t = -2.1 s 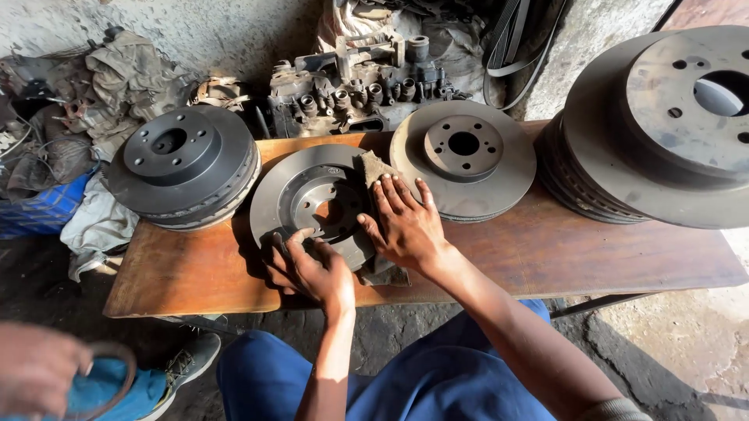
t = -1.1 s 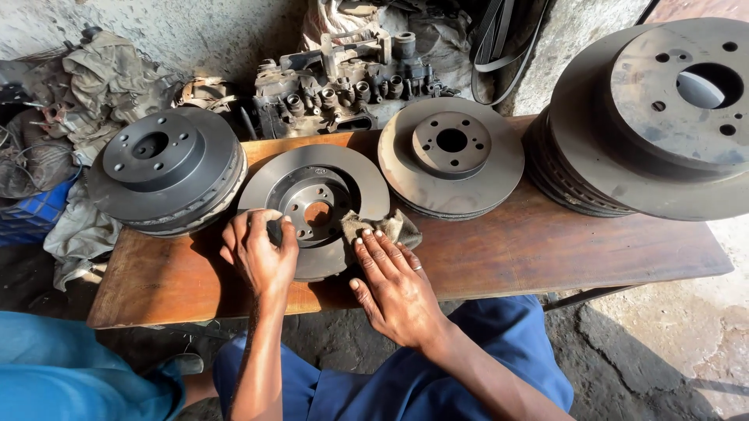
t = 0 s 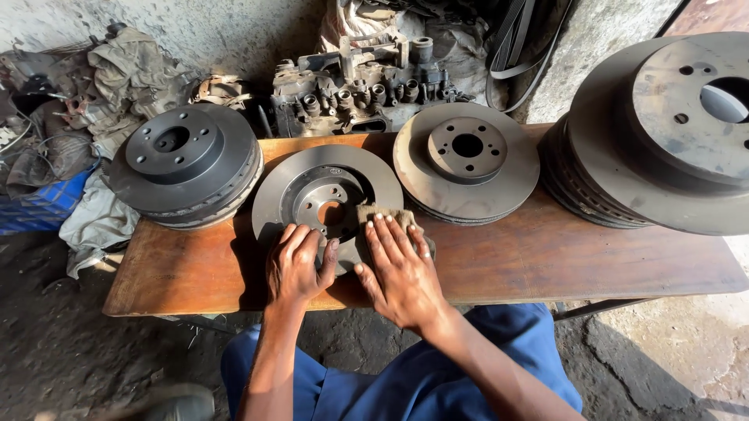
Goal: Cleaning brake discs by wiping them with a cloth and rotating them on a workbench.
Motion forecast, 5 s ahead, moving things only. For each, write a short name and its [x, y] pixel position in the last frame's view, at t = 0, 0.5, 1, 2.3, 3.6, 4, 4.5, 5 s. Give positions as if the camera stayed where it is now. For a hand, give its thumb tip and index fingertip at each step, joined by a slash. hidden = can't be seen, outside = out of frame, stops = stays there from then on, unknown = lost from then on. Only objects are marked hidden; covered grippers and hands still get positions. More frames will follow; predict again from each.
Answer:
dirty brown cloth: [393, 230] [384, 213] [386, 224] [344, 279] [368, 249] [375, 256] [340, 262] [358, 246]
left hand: [335, 244]/[321, 253] [330, 247]/[322, 248] [304, 242]/[309, 245] [206, 238]/[248, 218] [270, 220]/[260, 215] [276, 218]/[265, 212] [277, 219]/[262, 211] [277, 217]/[253, 200]
right hand: [356, 269]/[369, 227] [355, 237]/[371, 200] [358, 210]/[369, 177] [310, 300]/[270, 276] [366, 276]/[343, 259] [383, 249]/[367, 252] [289, 295]/[275, 274] [339, 286]/[330, 255]

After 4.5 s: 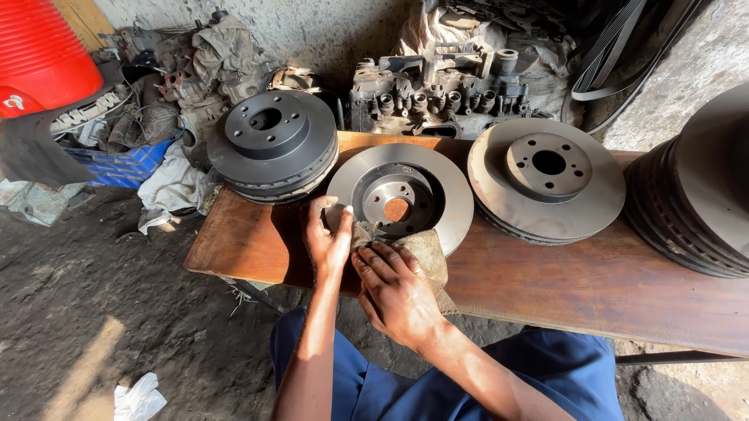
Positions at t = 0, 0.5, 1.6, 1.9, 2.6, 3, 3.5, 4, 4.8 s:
dirty brown cloth: [414, 258] [433, 246] [418, 251] [430, 248] [404, 249] [425, 248] [412, 250] [415, 251] [480, 268]
left hand: [348, 208]/[337, 199] [349, 207]/[329, 187] [338, 186]/[327, 181] [319, 187]/[324, 179] [285, 188]/[314, 175] [293, 189]/[316, 175] [294, 186]/[318, 176] [331, 186]/[323, 180] [330, 188]/[332, 180]
right hand: [362, 281]/[351, 259] [409, 282]/[405, 251] [361, 279]/[355, 252] [397, 299]/[382, 265] [345, 271]/[337, 246] [391, 292]/[376, 270] [351, 277]/[346, 248] [382, 290]/[364, 265] [502, 263]/[505, 255]

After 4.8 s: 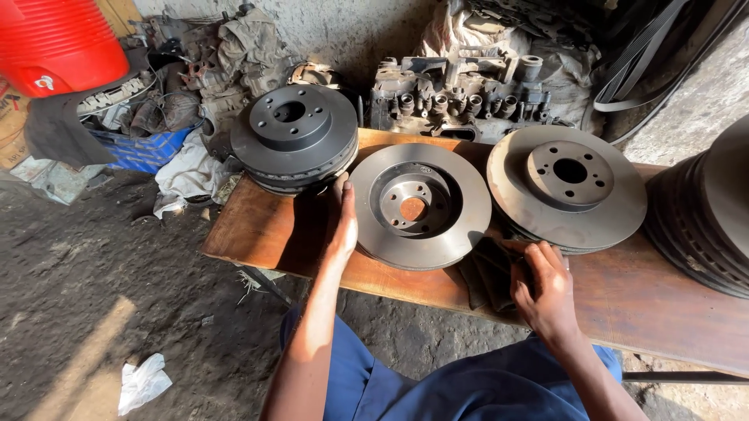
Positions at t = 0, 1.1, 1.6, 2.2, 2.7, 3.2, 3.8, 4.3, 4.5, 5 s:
vented steel brake disc: [418, 205] [418, 206] [417, 205] [418, 183] [427, 172] [446, 180] stops
dirty brown cloth: [494, 271] [488, 254] [484, 255] [462, 248] [455, 234] [492, 204] [497, 179] [471, 211] [437, 211] [461, 237]
left hand: [349, 182]/[351, 175] [373, 161]/[347, 166] [371, 152]/[341, 159] [385, 125]/[362, 130] [432, 117]/[399, 117] [473, 139]/[436, 108] [466, 133]/[453, 125] [471, 131]/[453, 129] [470, 131]/[453, 131] [467, 131]/[453, 124]
right hand: [517, 268]/[520, 260] [485, 243]/[491, 235] [479, 252]/[491, 237] [462, 246]/[464, 229] [447, 236]/[450, 225] [484, 203]/[491, 190] [477, 197]/[460, 177] [449, 228]/[436, 198] [426, 230]/[422, 200] [472, 231]/[469, 216]

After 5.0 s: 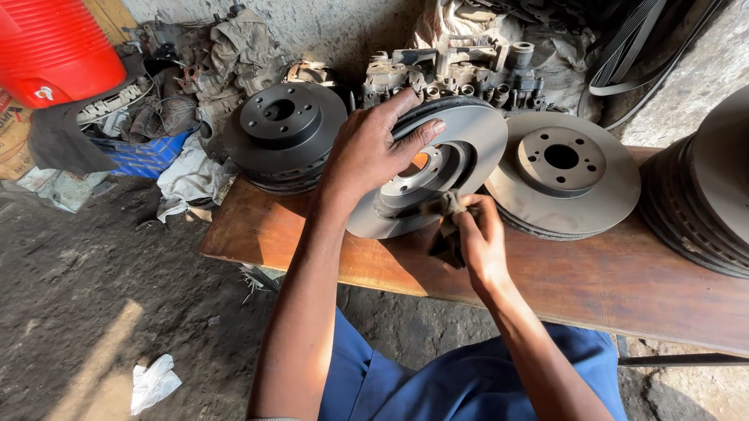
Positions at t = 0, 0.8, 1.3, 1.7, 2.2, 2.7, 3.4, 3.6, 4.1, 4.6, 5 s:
vented steel brake disc: [424, 166] [421, 166] [420, 167] [418, 168] [419, 167] [418, 166] [418, 165] [417, 165] [417, 163] [415, 164] [409, 161]
dirty brown cloth: [448, 227] [401, 212] [434, 197] [432, 201] [375, 239] [374, 244] [377, 232] [366, 235] [405, 207] [372, 222] [397, 206]
left hand: [440, 119]/[428, 113] [437, 123]/[422, 122] [437, 125]/[421, 121] [435, 125]/[419, 123] [427, 127]/[408, 101] [427, 132]/[406, 116] [427, 126]/[414, 123] [422, 126]/[409, 124] [430, 123]/[414, 120] [425, 122]/[409, 122] [418, 111]/[403, 107]
right hand: [459, 220]/[456, 205] [398, 221]/[396, 210] [430, 219]/[425, 207] [427, 223]/[424, 211] [373, 213]/[373, 205] [385, 207]/[388, 202] [379, 235]/[378, 213] [380, 201]/[384, 190] [426, 155]/[437, 151] [381, 197]/[379, 191] [393, 230]/[394, 212]

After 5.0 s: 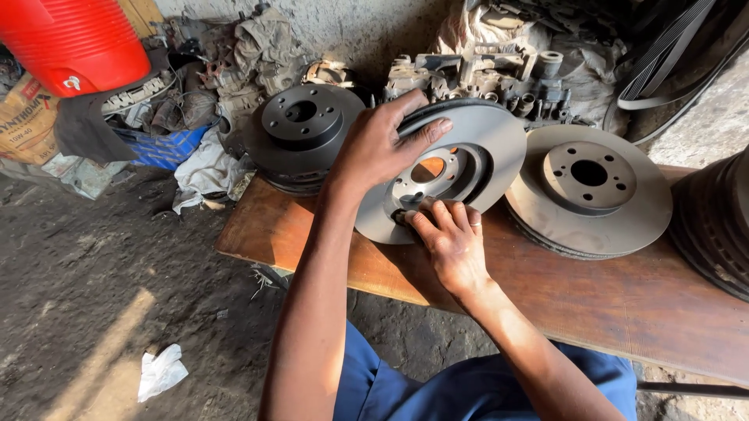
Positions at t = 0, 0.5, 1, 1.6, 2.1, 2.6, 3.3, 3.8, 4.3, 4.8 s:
dirty brown cloth: [417, 214] [395, 238] [394, 212] [415, 209] [411, 210] [414, 224] [459, 206] [438, 220] [405, 239] [417, 229]
left hand: [450, 121]/[433, 116] [456, 123]/[440, 113] [460, 119]/[446, 104] [448, 119]/[437, 98] [453, 116]/[443, 93] [448, 119]/[439, 92] [452, 121]/[442, 89] [455, 118]/[443, 82] [447, 120]/[435, 79] [451, 114]/[437, 84]
right hand: [411, 238]/[413, 220] [394, 195]/[401, 190] [381, 205]/[410, 170] [431, 224]/[410, 218] [405, 235]/[406, 212] [417, 233]/[399, 216] [440, 225]/[436, 217] [415, 217]/[411, 211] [391, 197]/[392, 192] [421, 233]/[398, 203]

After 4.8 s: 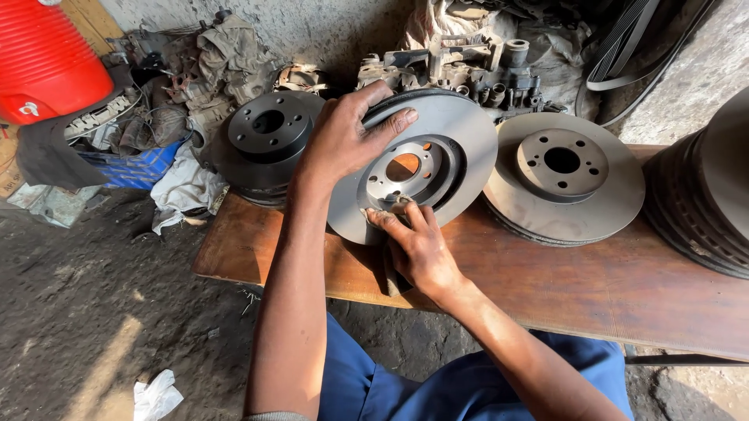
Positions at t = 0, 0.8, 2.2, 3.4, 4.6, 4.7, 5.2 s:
vented steel brake disc: [412, 167] [414, 168] [416, 169] [431, 178] [422, 169] [423, 168] [426, 174]
dirty brown cloth: [393, 234] [407, 219] [434, 246] [443, 236] [439, 261] [439, 260] [471, 248]
left hand: [412, 117]/[397, 86] [414, 116]/[399, 82] [420, 118]/[404, 84] [449, 131]/[430, 126] [434, 127]/[415, 91] [434, 127]/[416, 93] [438, 129]/[417, 126]
right hand: [398, 237]/[371, 210] [386, 227]/[383, 215] [440, 235]/[423, 213] [396, 210]/[387, 189] [454, 230]/[457, 241] [451, 226]/[459, 225] [446, 174]/[528, 114]

